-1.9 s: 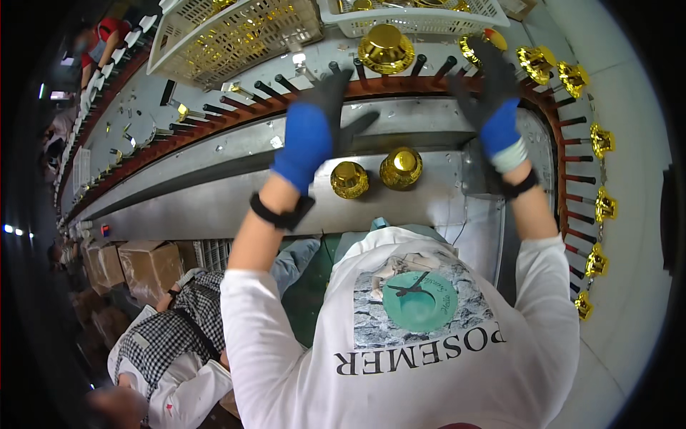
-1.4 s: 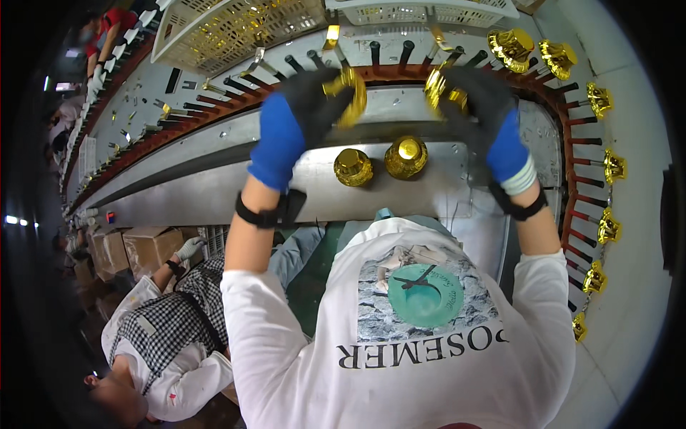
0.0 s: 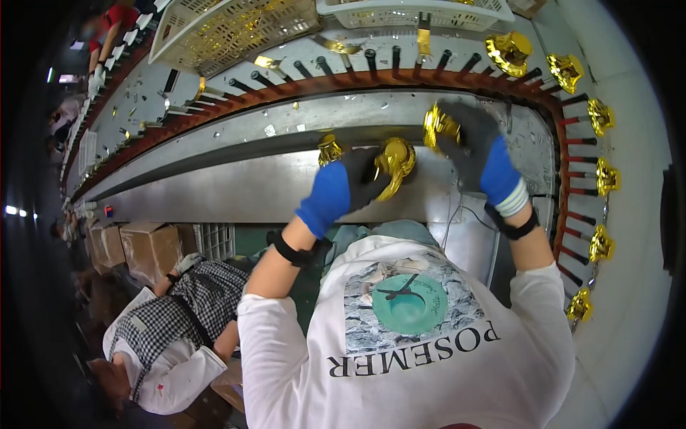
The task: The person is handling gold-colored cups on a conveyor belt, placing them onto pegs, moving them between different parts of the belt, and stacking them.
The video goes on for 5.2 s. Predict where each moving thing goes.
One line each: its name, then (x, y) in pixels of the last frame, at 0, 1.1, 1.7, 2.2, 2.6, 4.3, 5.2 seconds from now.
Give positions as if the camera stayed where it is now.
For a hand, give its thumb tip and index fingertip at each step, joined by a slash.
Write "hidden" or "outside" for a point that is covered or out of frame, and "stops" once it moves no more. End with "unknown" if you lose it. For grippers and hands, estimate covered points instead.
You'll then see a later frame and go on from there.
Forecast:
gold cup: (441, 127) (429, 196) hidden hidden hidden hidden hidden
gold cup: (508, 51) (406, 48) (425, 219) (382, 191) (360, 167) hidden hidden
gold cup: (565, 71) (474, 54) (433, 188) (423, 181) (400, 160) hidden hidden
left hand: (387, 175)/(379, 150) (414, 49)/(402, 22) (426, 215)/(429, 199) (382, 197)/(386, 181) (362, 173)/(351, 145) (248, 193)/(244, 187) (321, 227)/(319, 228)
right hand: (445, 136)/(441, 105) (466, 44)/(478, 22) (432, 193)/(435, 173) (421, 191)/(427, 166) (399, 167)/(403, 141) (379, 189)/(390, 164) (404, 198)/(410, 185)

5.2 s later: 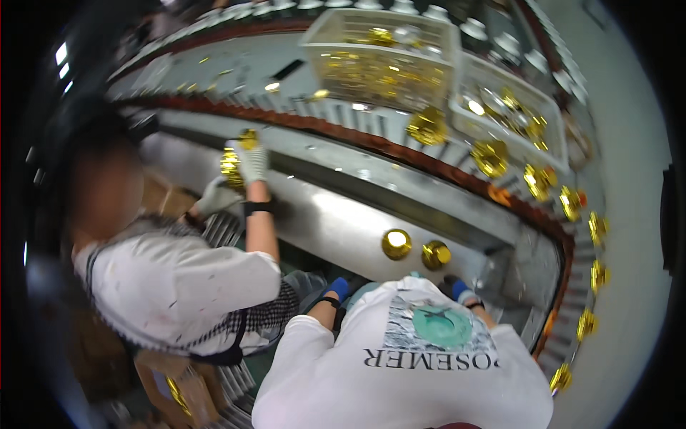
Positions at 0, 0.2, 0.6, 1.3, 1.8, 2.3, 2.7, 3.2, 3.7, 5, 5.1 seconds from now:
gold cup: (427, 127) (427, 127) (385, 113) (404, 235) (412, 238) hidden hidden hidden hidden hidden hidden
gold cup: (490, 158) (490, 158) (447, 133) (436, 244) (450, 245) hidden hidden hidden hidden hidden hidden
gold cup: (538, 180) (538, 180) (538, 180) (538, 180) (459, 214) (423, 228) (424, 234) (424, 234) hidden hidden hidden
gold cup: (571, 202) (571, 202) (571, 202) (571, 202) (496, 147) (456, 230) (463, 239) (463, 239) hidden hidden hidden
gold cup: hidden (588, 196) (588, 196) (588, 196) (588, 196) (588, 196) (588, 196) (461, 168) (416, 237) hidden hidden
gold cup: hidden (606, 219) (606, 219) (606, 219) (606, 219) (606, 219) (606, 219) (504, 184) (455, 244) hidden hidden
gold cup: hidden hidden hidden hidden hidden hidden hidden (582, 193) (582, 193) (582, 193) (546, 167)
gold cup: hidden hidden hidden hidden hidden hidden hidden (594, 241) (594, 241) (594, 241) (561, 186)
left hand: (354, 279)/(348, 280) (358, 268)/(353, 268) (387, 101)/(366, 74) (407, 237)/(403, 224) (427, 126)/(417, 94) (409, 232)/(408, 213) (439, 210)/(439, 174) (442, 177)/(439, 151) (426, 232)/(428, 200) (502, 209)/(511, 175) (533, 179)/(535, 151)
right hand: (433, 280)/(438, 272) (439, 275)/(442, 268) (439, 134)/(449, 109) (434, 245)/(440, 229) (454, 132)/(468, 110) (443, 237)/(448, 222) (477, 210)/(495, 187) (473, 191)/(482, 170) (471, 233)/(486, 212) (547, 192)/(563, 182) (555, 175)/(565, 165)

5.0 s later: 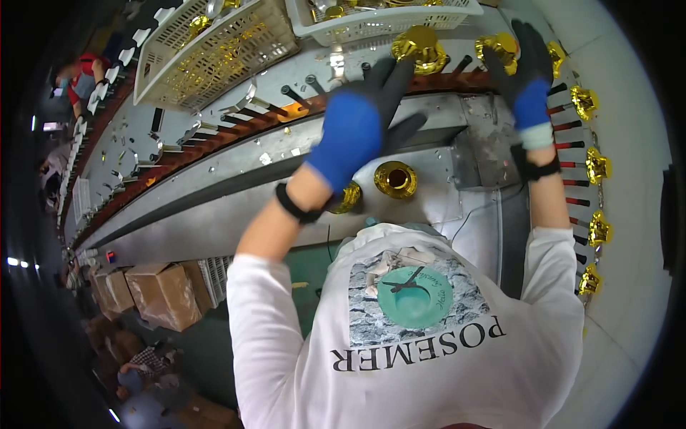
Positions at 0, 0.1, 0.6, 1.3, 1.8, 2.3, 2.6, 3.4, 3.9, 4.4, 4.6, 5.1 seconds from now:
gold cup: (419, 50) (422, 47) (325, 181) (331, 195) hidden hidden hidden hidden hidden hidden hidden hidden
gold cup: (497, 53) (486, 52) (399, 173) (391, 185) hidden hidden hidden hidden hidden hidden hidden hidden
stack of gold cups: hidden hidden (337, 197) (337, 197) (295, 209) (214, 213) (221, 206) stops
stack of gold cups: hidden hidden (389, 184) (389, 184) (318, 207) (233, 205) (246, 199) stops
gold cup: hidden hidden (467, 51) (467, 51) (467, 51) (467, 51) (467, 51) (212, 122) (323, 197) (309, 211) (309, 211) hidden
gold cup: hidden hidden (516, 57) (516, 57) (516, 57) (516, 57) (516, 57) (275, 106) (371, 182) (360, 196) (360, 196) hidden
gold cup: hidden hidden hidden hidden hidden hidden hidden (359, 62) (359, 62) (269, 96) (258, 140) (331, 199)
gold cup: hidden hidden hidden hidden hidden hidden hidden (367, 62) (367, 62) (316, 90) (298, 145) (371, 188)
left hand: (412, 127)/(397, 77) (441, 59)/(423, 19) (336, 183)/(323, 159) (294, 195)/(312, 199) (262, 203)/(288, 199) (197, 212)/(214, 204) (206, 227)/(219, 224) (243, 123)/(227, 104) (329, 198)/(315, 187) (295, 84)/(274, 59) (285, 142)/(263, 121) (341, 204)/(319, 182)
right hand: (474, 65)/(494, 41) (477, 35)/(487, 15) (399, 172)/(392, 148) (404, 196)/(401, 157) (312, 182)/(306, 192) (220, 189)/(219, 197) (234, 192)/(235, 189) (288, 114)/(289, 85) (369, 184)/(365, 166) (341, 69)/(343, 39) (357, 135)/(348, 104) (379, 194)/(374, 168)

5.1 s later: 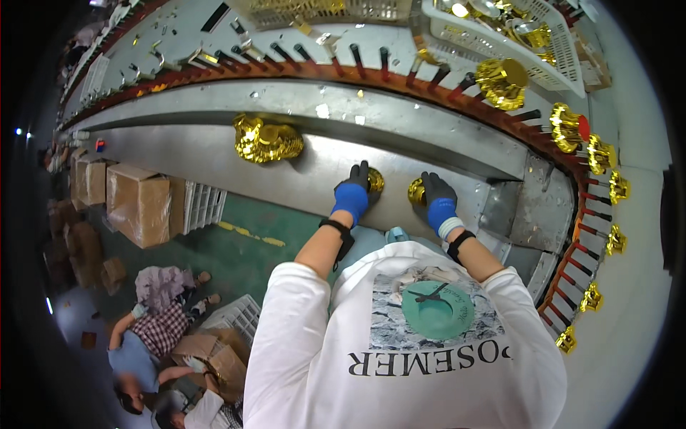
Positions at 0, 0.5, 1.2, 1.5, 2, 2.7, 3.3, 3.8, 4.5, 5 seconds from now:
gold cup: (371, 181) (394, 190) hidden hidden hidden hidden hidden hidden hidden hidden
gold cup: (419, 191) (448, 202) hidden hidden hidden hidden hidden hidden hidden hidden
gold cup: (501, 83) (501, 83) (368, 190) (358, 193) (348, 192) hidden hidden hidden hidden hidden
gold cup: (568, 127) (568, 127) (419, 211) (413, 210) (409, 202) hidden hidden hidden hidden hidden
gold cup: hidden hidden (528, 121) (528, 121) (528, 121) (342, 161) (366, 179) (366, 179) hidden hidden
gold cup: hidden hidden (583, 160) (583, 160) (583, 160) (429, 189) (440, 193) (440, 193) hidden hidden
gold cup: hidden hidden hidden hidden (569, 128) (569, 128) (569, 128) (416, 55) (373, 185) (373, 185)
gold cup: hidden hidden hidden hidden (608, 164) (608, 164) (608, 164) (511, 99) (427, 194) (427, 194)
gold cup: hidden hidden hidden hidden hidden hidden (583, 122) (583, 122) (583, 122) (471, 103)
gold cup: hidden hidden hidden hidden hidden hidden (616, 160) (616, 160) (616, 160) (535, 117)
left hand: (375, 190)/(363, 158) (474, 82)/(472, 28) (377, 188)/(370, 177) (364, 188)/(361, 176) (403, 137)/(393, 86) (338, 162)/(334, 134) (346, 155)/(335, 107) (408, 73)/(395, 33) (434, 128)/(433, 76) (456, 114)/(447, 69)
right hand: (417, 199)/(425, 171) (536, 102)/(557, 79) (421, 204)/(424, 182) (412, 206)/(414, 184) (469, 166)/(484, 140) (417, 185)/(420, 158) (412, 169)/(431, 130) (498, 102)/(510, 80) (514, 150)/(532, 132) (515, 114)/(530, 91)

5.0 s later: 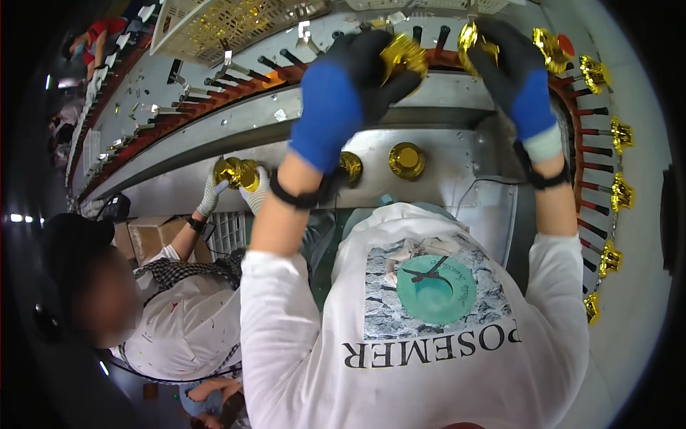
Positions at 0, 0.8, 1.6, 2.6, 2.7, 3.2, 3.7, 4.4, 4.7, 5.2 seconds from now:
gold cup: (402, 60) (361, 169) hidden hidden hidden hidden hidden hidden hidden hidden
gold cup: (477, 47) (424, 161) hidden hidden hidden hidden hidden hidden hidden hidden
gold cup: (552, 49) (552, 49) (342, 160) (369, 173) (369, 173) hidden hidden hidden hidden hidden
gold cup: (594, 73) (594, 73) (409, 154) (422, 159) (422, 159) hidden hidden hidden hidden hidden
gold cup: hidden (602, 78) (602, 78) (447, 62) (372, 118) (328, 170) hidden hidden hidden hidden
gold cup: hidden (623, 125) (623, 125) (526, 81) (467, 128) (400, 159) hidden hidden hidden hidden
stack of gold cups: hidden hidden hidden (344, 169) (344, 169) (344, 169) (325, 173) (219, 180) (223, 175) (223, 175)
stack of gold cups: hidden hidden hidden (408, 158) (408, 158) (408, 158) (378, 160) (249, 170) (256, 168) (256, 168)
left hand: (405, 75)/(380, 37) (458, 72)/(441, 19) (348, 158)/(329, 147) (444, 78)/(432, 39) (377, 124)/(360, 92) (321, 167)/(296, 150) (291, 160)/(323, 161) (195, 174)/(212, 167) (200, 184)/(215, 180) (238, 127)/(229, 99)
right hand: (466, 53)/(471, 24) (531, 30)/(553, 11) (404, 158)/(397, 133) (514, 91)/(524, 61) (464, 138)/(469, 100) (400, 170)/(403, 128) (372, 181)/(376, 132) (231, 184)/(218, 156) (235, 169)/(235, 153) (279, 33)/(273, 1)

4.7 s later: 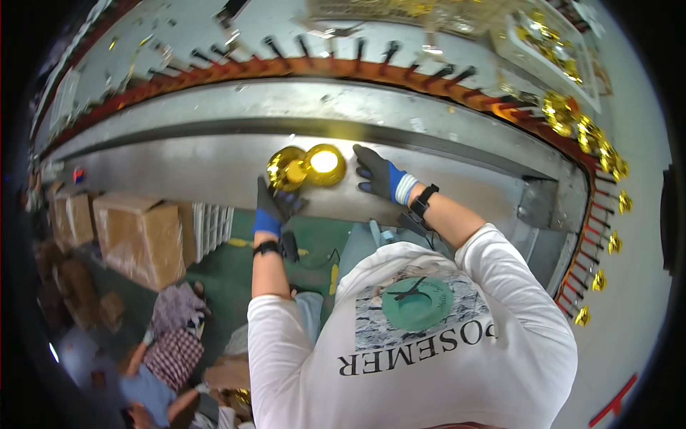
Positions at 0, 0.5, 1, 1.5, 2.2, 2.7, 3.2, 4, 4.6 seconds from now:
gold cup: (558, 113) (558, 113) (542, 131) (476, 195) (524, 211) hidden hidden hidden hidden
gold cup: (587, 134) (587, 134) (576, 179) (514, 206) (544, 219) hidden hidden hidden hidden
gold cup: hidden hidden (635, 182) (635, 182) (540, 193) (488, 197) (488, 197) hidden hidden
gold cup: hidden hidden (637, 191) (637, 191) (565, 198) (526, 212) (526, 212) hidden hidden
gold cup: hidden hidden (641, 194) (641, 194) (641, 194) (641, 194) (610, 161) (532, 214) (532, 214)
gold cup: hidden hidden (648, 211) (648, 211) (648, 211) (648, 211) (620, 181) (552, 220) (552, 220)
gold cup: hidden hidden hidden (652, 228) (652, 228) (652, 228) (652, 228) (652, 228) (618, 231)
gold cup: hidden hidden hidden (654, 251) (654, 251) (654, 251) (654, 251) (654, 251) (624, 251)
left hand: (264, 175)/(288, 174) (519, 160)/(524, 127) (535, 143)/(540, 119) (484, 192)/(471, 174) (529, 192)/(529, 169) (504, 196)/(497, 168) (590, 148)/(596, 125) (579, 188)/(587, 165) (566, 196)/(563, 173)
right hand: (360, 171)/(354, 148) (586, 124)/(605, 113) (572, 187)/(580, 170) (515, 199)/(519, 181) (553, 198)/(561, 182) (533, 205)/(545, 184) (602, 161)/(610, 150) (605, 182)/(618, 174) (574, 224)/(580, 208)

